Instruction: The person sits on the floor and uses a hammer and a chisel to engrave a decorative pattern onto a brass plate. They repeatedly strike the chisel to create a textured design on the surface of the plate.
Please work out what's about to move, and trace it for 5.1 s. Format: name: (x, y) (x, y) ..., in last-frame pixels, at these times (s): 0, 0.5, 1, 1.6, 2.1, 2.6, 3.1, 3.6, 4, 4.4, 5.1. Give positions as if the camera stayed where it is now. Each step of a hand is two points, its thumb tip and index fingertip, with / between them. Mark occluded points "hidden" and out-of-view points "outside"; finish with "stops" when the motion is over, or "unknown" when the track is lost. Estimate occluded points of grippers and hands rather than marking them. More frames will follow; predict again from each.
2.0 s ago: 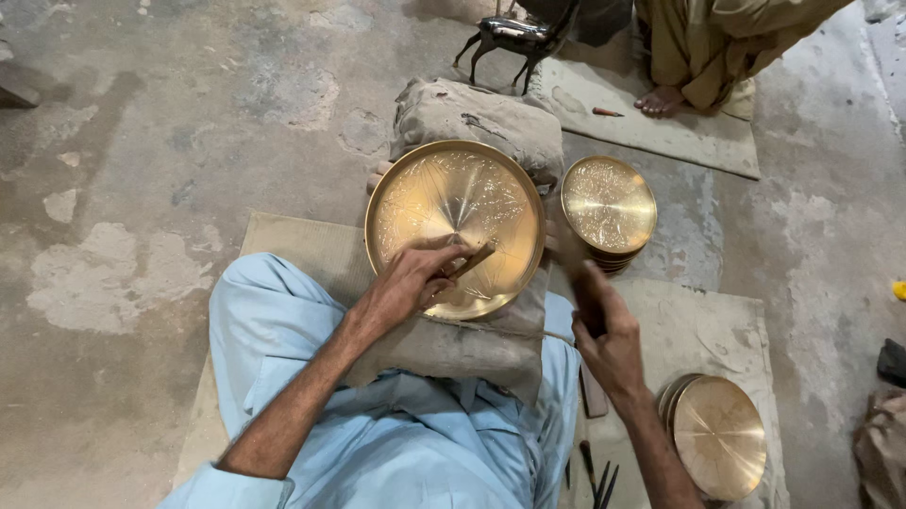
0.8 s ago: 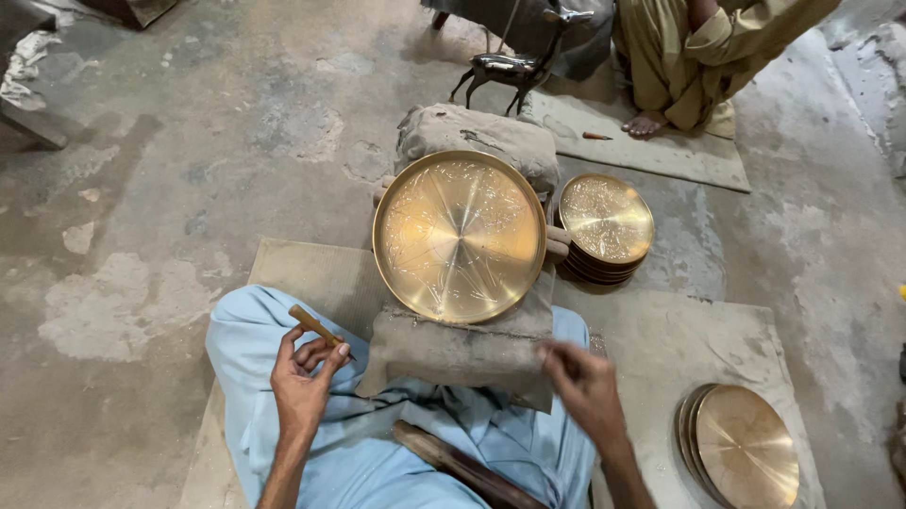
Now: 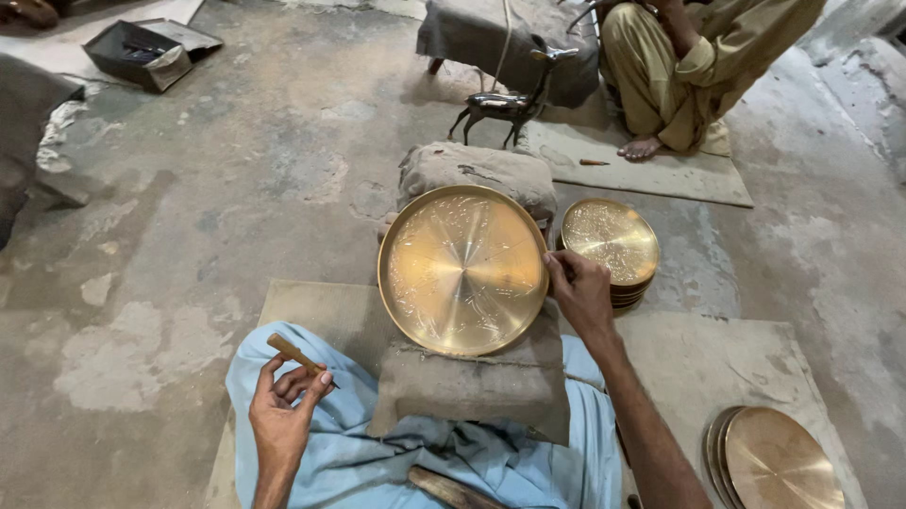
small engraving chisel: (302, 359) (355, 283) (469, 279) (450, 273) (497, 283) (502, 282) (504, 280) (514, 286) (520, 289) (523, 292) (524, 298)
wooden stick mallet: (467, 498) (467, 498) (467, 498) (467, 498) (521, 481) (623, 277) (596, 244) (607, 262) (615, 275) (609, 292) (615, 310)
left hand: (324, 377)/(295, 352) (374, 312)/(349, 274) (480, 308)/(466, 264) (464, 300)/(445, 257) (503, 312)/(496, 267) (505, 309)/(501, 264) (506, 307)/(505, 267) (504, 312)/(518, 269) (511, 315)/(524, 275) (510, 318)/(525, 277) (505, 321)/(526, 283)
right hand: (550, 258)/(550, 259) (550, 265)/(551, 265) outside/(518, 505) outside/(544, 485) (576, 505)/(578, 492) (635, 340)/(649, 289) (643, 298)/(621, 240) (651, 322)/(628, 261) (646, 335)/(640, 269) (647, 343)/(640, 277) (644, 356)/(641, 289)

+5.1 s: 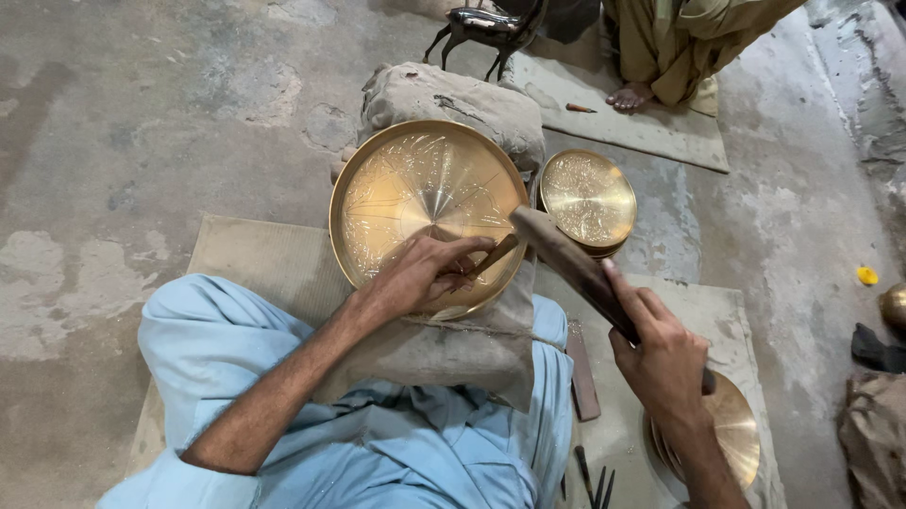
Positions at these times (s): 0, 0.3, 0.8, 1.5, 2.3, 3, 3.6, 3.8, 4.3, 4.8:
small engraving chisel: (491, 259) (492, 260) (492, 267) (489, 271) (421, 216) (480, 266) (480, 273) (483, 276) (483, 281) (477, 269)
wooden stick mallet: (595, 286) (605, 267) (598, 283) (600, 279) (563, 335) (578, 312) (571, 303) (564, 303) (562, 312) (562, 331)
left hand: (469, 283)/(495, 242) (469, 285)/(493, 244) (466, 288)/(494, 252) (464, 296)/(488, 262) (421, 250)/(424, 201) (454, 295)/(483, 251) (452, 299)/(483, 256) (452, 297)/(484, 260) (453, 300)/(485, 266) (447, 282)/(481, 253)
right hand: (609, 328)/(618, 260) (609, 333)/(618, 264) (603, 342)/(606, 276) (596, 344)/(606, 278) (574, 385)/(582, 319) (577, 367)/(603, 313) (598, 347)/(603, 291) (592, 353)/(599, 293) (585, 364)/(594, 304) (577, 384)/(589, 325)

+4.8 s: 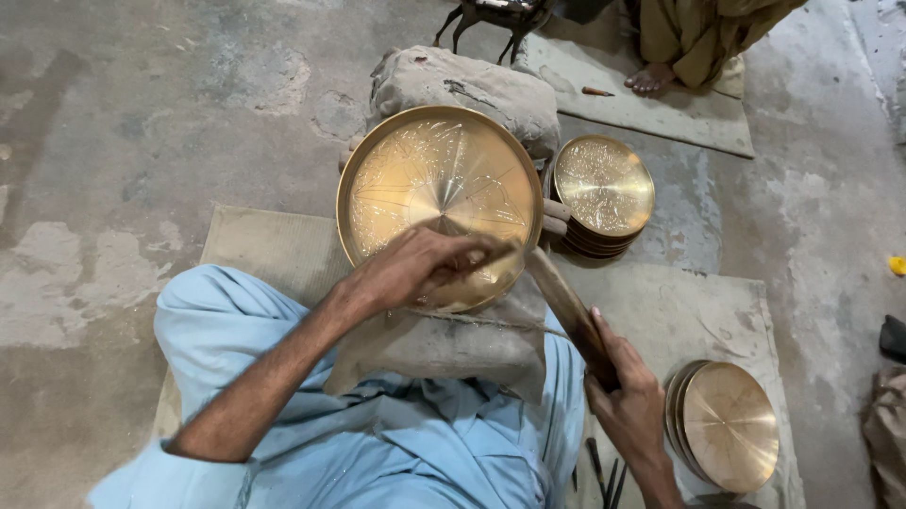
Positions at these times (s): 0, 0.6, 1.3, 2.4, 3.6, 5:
small engraving chisel: (488, 259) (492, 239) (499, 240) (507, 251) (498, 255) (426, 234)
wooden stick mallet: (575, 322) (605, 313) (595, 260) (602, 288) (638, 278) (586, 193)
left hand: (457, 271)/(492, 242) (479, 267)/(496, 221) (482, 269)/(502, 223) (480, 276)/(508, 236) (471, 273)/(503, 236) (448, 258)/(425, 228)
right hand: (590, 377)/(603, 317) (577, 366)/(599, 329) (629, 314)/(631, 247) (627, 342)/(637, 276) (622, 329)/(654, 274) (583, 192)/(530, 158)

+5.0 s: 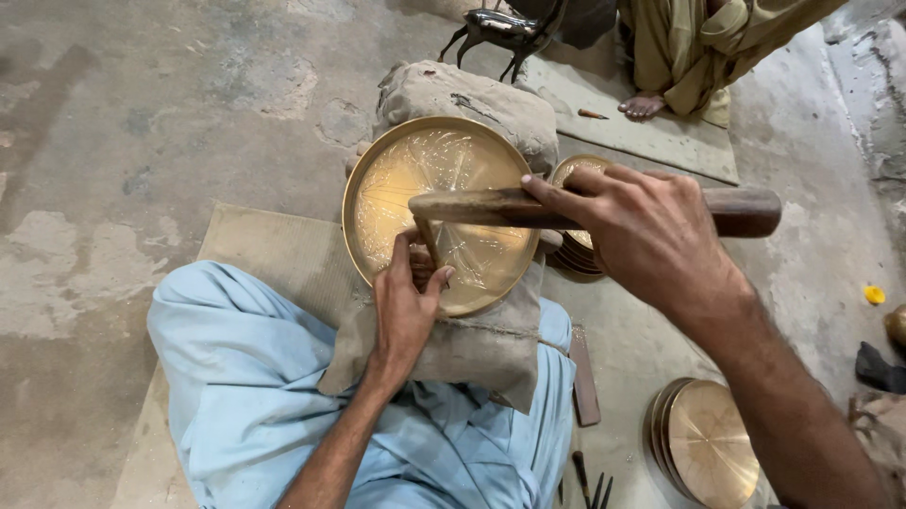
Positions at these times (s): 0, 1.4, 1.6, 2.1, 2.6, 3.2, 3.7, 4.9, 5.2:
small engraving chisel: (429, 243) (470, 247) (481, 245) (502, 293) (502, 316) (494, 275) (494, 279) (499, 285) (501, 299)
wooden stick mallet: (587, 209) (574, 228) (593, 276) (581, 342) (577, 392) (591, 326) (604, 334) (608, 367) (552, 370)
left hand: (450, 268)/(428, 238) (465, 277)/(470, 232) (467, 271)/(485, 229) (473, 288)/(514, 284) (474, 311)/(505, 306) (466, 288)/(499, 261) (467, 289)/(502, 261) (475, 291)/(510, 273) (468, 306)/(506, 287)
right hand: (584, 209)/(535, 174) (611, 293)/(594, 235) (621, 326)/(624, 264) (554, 388)/(597, 354) (536, 420)/(558, 400) (576, 377)/(607, 333) (576, 382)/(605, 347) (546, 404)/(580, 386) (524, 416)/(563, 392)

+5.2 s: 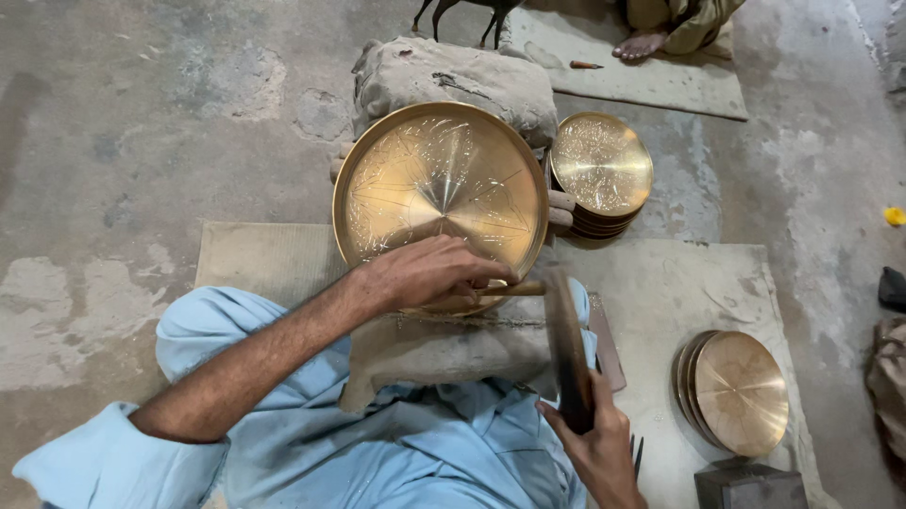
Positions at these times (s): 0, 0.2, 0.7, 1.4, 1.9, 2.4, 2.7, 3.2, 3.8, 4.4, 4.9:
small engraving chisel: (510, 290) (510, 299) (506, 315) (490, 258) (484, 265) (487, 275) (491, 274) (490, 279) (487, 277) (490, 284) (476, 263)
wooden stick mallet: (569, 353) (584, 378) (548, 379) (605, 404) (589, 307) (568, 309) (584, 319) (571, 327) (613, 333) (563, 340) (579, 312)
left hand: (476, 301)/(513, 277) (474, 297)/(515, 285) (466, 300)/(508, 296) (467, 277)/(498, 240) (455, 281)/(485, 251) (459, 277)/(490, 258) (460, 294)/(489, 259) (463, 291)/(489, 267) (457, 294)/(484, 266) (453, 296)/(484, 270) (443, 274)/(475, 247)
right hand: (545, 403)/(583, 375) (535, 414)/(568, 394) (522, 422)/(546, 409) (547, 417)/(579, 403) (573, 369)/(598, 334) (591, 361)/(612, 303) (591, 370)/(617, 310) (587, 378)/(612, 325) (580, 379)/(619, 331) (575, 389)/(595, 343) (581, 363)/(604, 313)

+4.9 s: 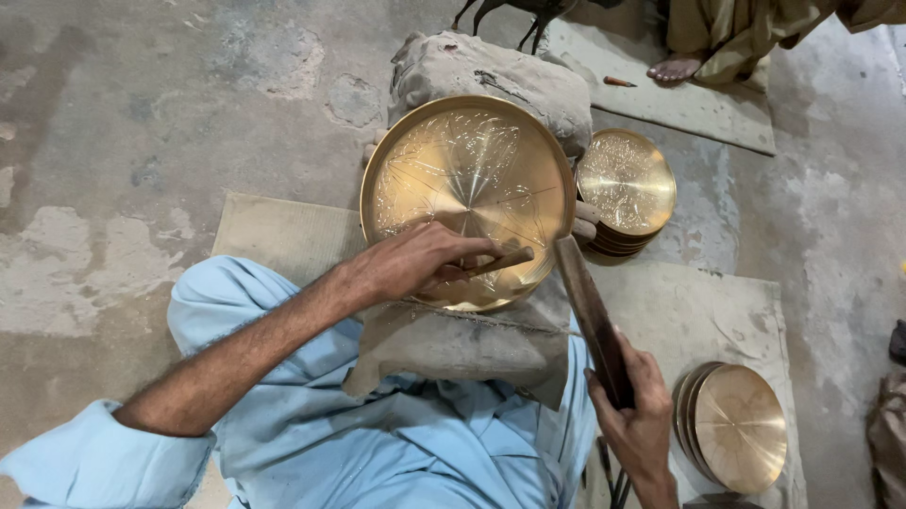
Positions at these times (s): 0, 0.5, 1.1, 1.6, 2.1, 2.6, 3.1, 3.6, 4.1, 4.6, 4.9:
small engraving chisel: (500, 264) (499, 263) (454, 236) (424, 234) (414, 237) (411, 242) (413, 242) (441, 238) (488, 251) (512, 281) (510, 290)
wooden stick mallet: (595, 325) (590, 306) (583, 229) (525, 135) (505, 140) (554, 173) (579, 182) (597, 208) (595, 265) (647, 333) (572, 353)
left hand: (466, 272)/(500, 249) (464, 277)/(494, 247) (451, 264)/(459, 213) (434, 263)/(415, 219) (437, 263)/(404, 225) (434, 262)/(400, 228) (440, 263)/(406, 228) (449, 270)/(435, 227) (468, 283)/(489, 238) (477, 287)/(506, 263) (472, 289)/(506, 272)
right hand: (590, 376)/(619, 329) (604, 349)/(630, 293) (609, 270)/(605, 203) (571, 207)/(548, 139) (576, 196)/(535, 139) (574, 197)/(530, 144) (567, 198)/(519, 154) (588, 232)/(564, 172) (617, 317)/(622, 249) (598, 373)/(642, 330) (578, 404)/(611, 351)

